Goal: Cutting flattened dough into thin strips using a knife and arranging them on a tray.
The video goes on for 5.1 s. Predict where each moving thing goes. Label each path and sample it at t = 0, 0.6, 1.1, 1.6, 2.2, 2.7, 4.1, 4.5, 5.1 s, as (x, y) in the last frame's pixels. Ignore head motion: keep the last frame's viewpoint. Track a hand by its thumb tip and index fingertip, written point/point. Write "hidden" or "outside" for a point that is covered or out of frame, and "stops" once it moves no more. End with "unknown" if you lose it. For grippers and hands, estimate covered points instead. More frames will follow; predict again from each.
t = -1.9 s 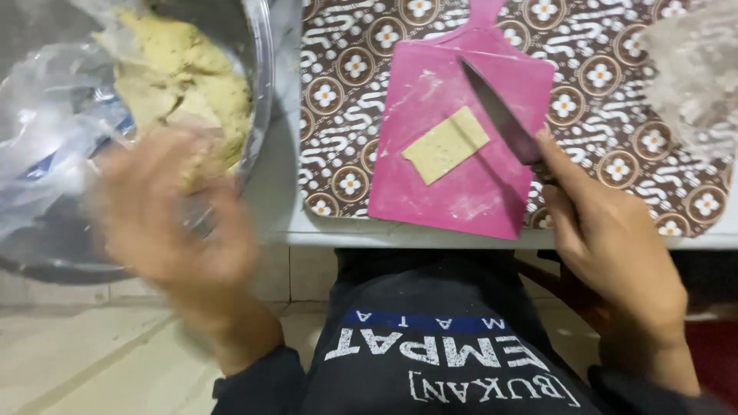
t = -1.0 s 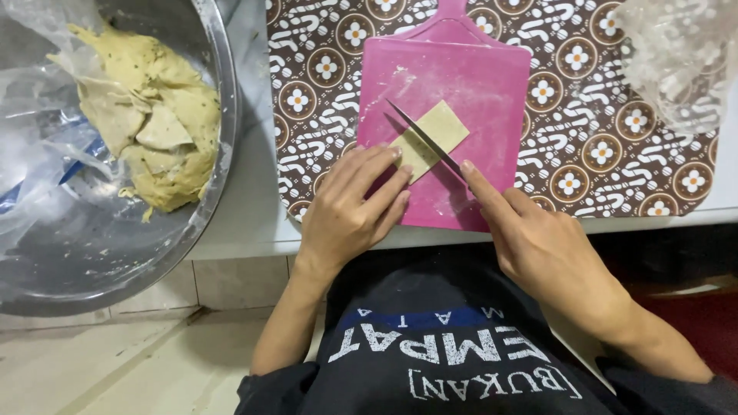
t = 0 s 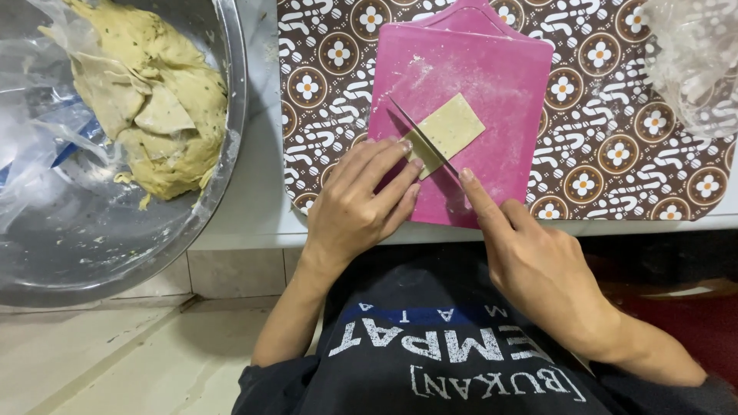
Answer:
kitchen knife: (444, 161) (440, 160) (435, 155) (439, 157) (561, 76) (522, 92) (531, 72) (540, 66) (541, 64)
small dough offcut: hidden (420, 157) (419, 156) (419, 158) (411, 142) (410, 147) (401, 185) (401, 184) (248, 151)
left hand: (420, 185)/(416, 162) (417, 185)/(416, 164) (418, 183)/(417, 164) (419, 182)/(416, 162) (409, 152)/(405, 143) (419, 163)/(406, 145) (406, 197)/(395, 182) (402, 191)/(404, 159) (356, 193)/(400, 170)
right hand: (496, 238)/(467, 176) (497, 243)/(463, 173) (495, 238)/(455, 168) (493, 247)/(461, 170) (586, 146)/(594, 70) (553, 156)/(549, 81) (556, 133)/(557, 61) (562, 122)/(566, 56) (566, 120)/(571, 54)

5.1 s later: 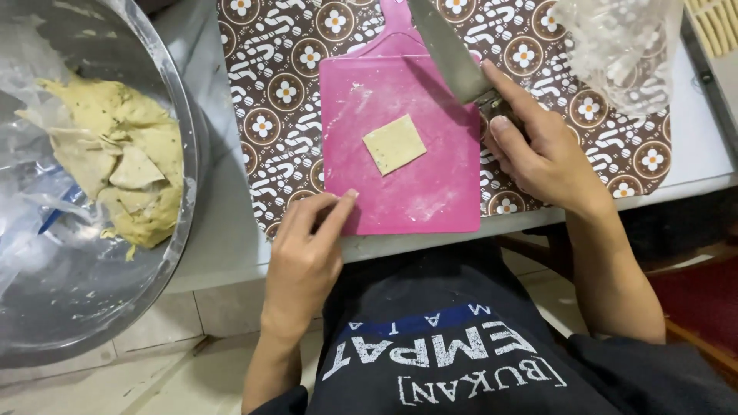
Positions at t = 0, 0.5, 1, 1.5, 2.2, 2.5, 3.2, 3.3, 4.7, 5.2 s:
kitchen knife: (464, 76) (465, 78) (464, 75) (431, 111) (421, 146) (418, 150) (411, 149) (411, 148) (476, 114) (470, 118)
small dough offcut: (208, 193) outside (137, 169) stops
left hand: (316, 218)/(349, 191) outside (295, 247)/(280, 223) (378, 170)/(372, 150) (411, 221)/(399, 172) (419, 225)/(400, 162) (420, 222)/(396, 160) (414, 225)/(391, 165) (453, 234)/(436, 161) (459, 242)/(438, 163)
right hand: (497, 123)/(488, 63) (496, 126)/(487, 64) (492, 123)/(483, 59) (477, 142)/(455, 106) (465, 192)/(436, 143) (456, 196)/(438, 148) (449, 198)/(427, 149) (448, 196)/(430, 149) (507, 168)/(496, 114) (497, 170)/(490, 120)

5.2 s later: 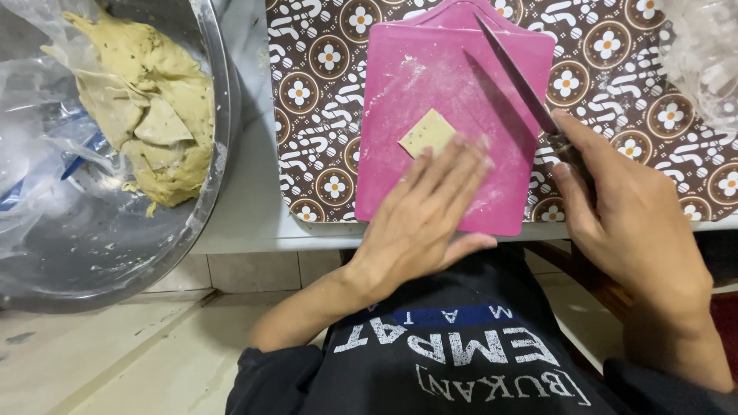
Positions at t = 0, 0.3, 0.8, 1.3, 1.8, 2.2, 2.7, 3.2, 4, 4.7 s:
kitchen knife: (537, 111) (495, 139) (460, 164) (464, 161) (464, 160) (461, 158) (458, 153) (456, 146) (472, 144) (491, 167)
flat rectangular dough sheet: (434, 141) (435, 140) (435, 140) (435, 140) (435, 140) (435, 140) (435, 140) (435, 140) (435, 140) (448, 150)
left hand: (499, 246)/(489, 157) (472, 251)/(476, 183) (441, 216)/(435, 174) (433, 178)/(425, 114) (433, 180)/(425, 114) (434, 179)/(423, 111) (433, 178)/(422, 110) (434, 175)/(419, 103) (435, 180)/(410, 99) (442, 209)/(442, 162)
right hand: (558, 174)/(561, 115) (525, 202)/(521, 141) (506, 240)/(484, 178) (509, 235)/(486, 178) (507, 236)/(486, 177) (517, 235)/(483, 175) (522, 230)/(476, 172) (521, 227)/(479, 162) (526, 214)/(499, 147) (535, 238)/(518, 170)

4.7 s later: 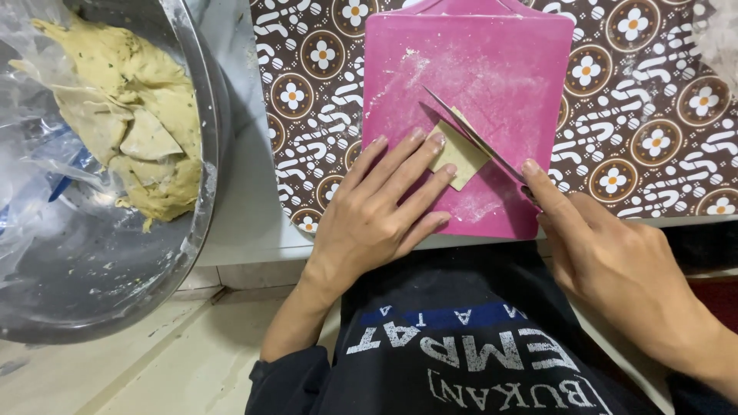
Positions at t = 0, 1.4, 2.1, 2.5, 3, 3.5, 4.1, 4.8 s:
kitchen knife: (504, 165) (520, 155) (514, 173) (513, 174) (509, 172) (506, 170) (503, 169) (511, 162)
flat rectangular dough sheet: (459, 154) (475, 174) stops
thin dough strip: (474, 130) (473, 99) stops
left hand: (453, 216)/(452, 165) (475, 240)/(473, 197) (454, 221)/(442, 169) (454, 220)/(440, 166) (455, 218)/(437, 162) (462, 218)/(437, 159) (459, 216)/(432, 157) (464, 231)/(458, 180)
right hand: (554, 240)/(534, 168) (573, 193)/(556, 140) (615, 165)/(534, 179) (599, 172)/(531, 182) (615, 173)/(527, 177) (604, 186)/(531, 176) (595, 184)/(521, 170) (610, 167)/(528, 167)

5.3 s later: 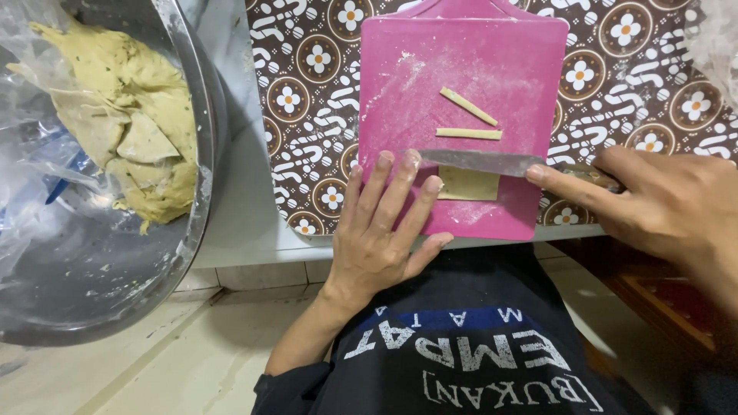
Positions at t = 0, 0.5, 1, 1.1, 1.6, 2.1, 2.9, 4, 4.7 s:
kitchen knife: (518, 165) (509, 184) (507, 183) (507, 183) (504, 182) (500, 179) (498, 177) (502, 157) (506, 175)
left hand: (455, 236)/(437, 180) (447, 233)/(434, 182) (447, 234)/(432, 180) (448, 232)/(433, 178) (448, 231)/(431, 178) (450, 230)/(426, 174) (452, 228)/(423, 171) (456, 223)/(425, 160) (448, 224)/(432, 177)
right hand: (591, 176)/(537, 174) (610, 186)/(529, 193) (608, 189)/(524, 192) (607, 186)/(521, 191) (616, 186)/(521, 190) (595, 200)/(520, 185) (585, 195)/(517, 178) (604, 154)/(516, 161) (605, 178)/(523, 180)

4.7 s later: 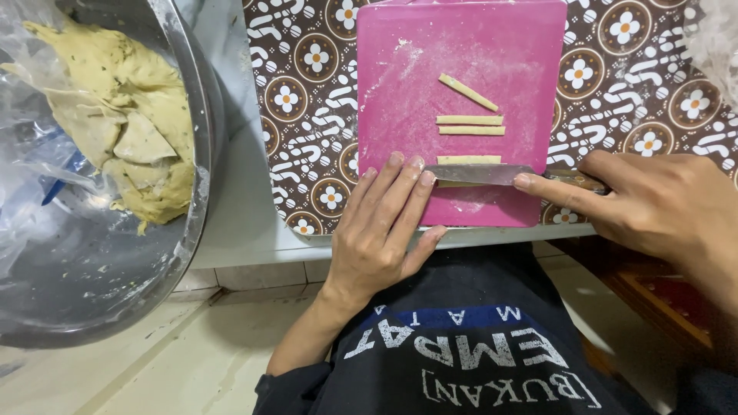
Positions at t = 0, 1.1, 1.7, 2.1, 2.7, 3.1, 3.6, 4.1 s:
kitchen knife: (505, 175) (499, 172) (497, 168) (496, 157) (501, 181) (499, 180) (496, 176) (491, 175)
thin dough strip: hidden (466, 158) (466, 158) (466, 144) stops
left hand: (447, 225)/(430, 178) (453, 227)/(426, 171) (448, 225)/(420, 172) (454, 222)/(424, 163) (441, 229)/(429, 186) (442, 226)/(427, 183) (443, 222)/(425, 178) (445, 220)/(421, 173)
right hand: (604, 178)/(522, 180) (591, 182)/(521, 175) (595, 172)/(512, 172) (600, 160)/(512, 163) (598, 181)/(519, 190) (595, 180)/(519, 187) (592, 183)/(513, 181) (580, 201)/(510, 175)

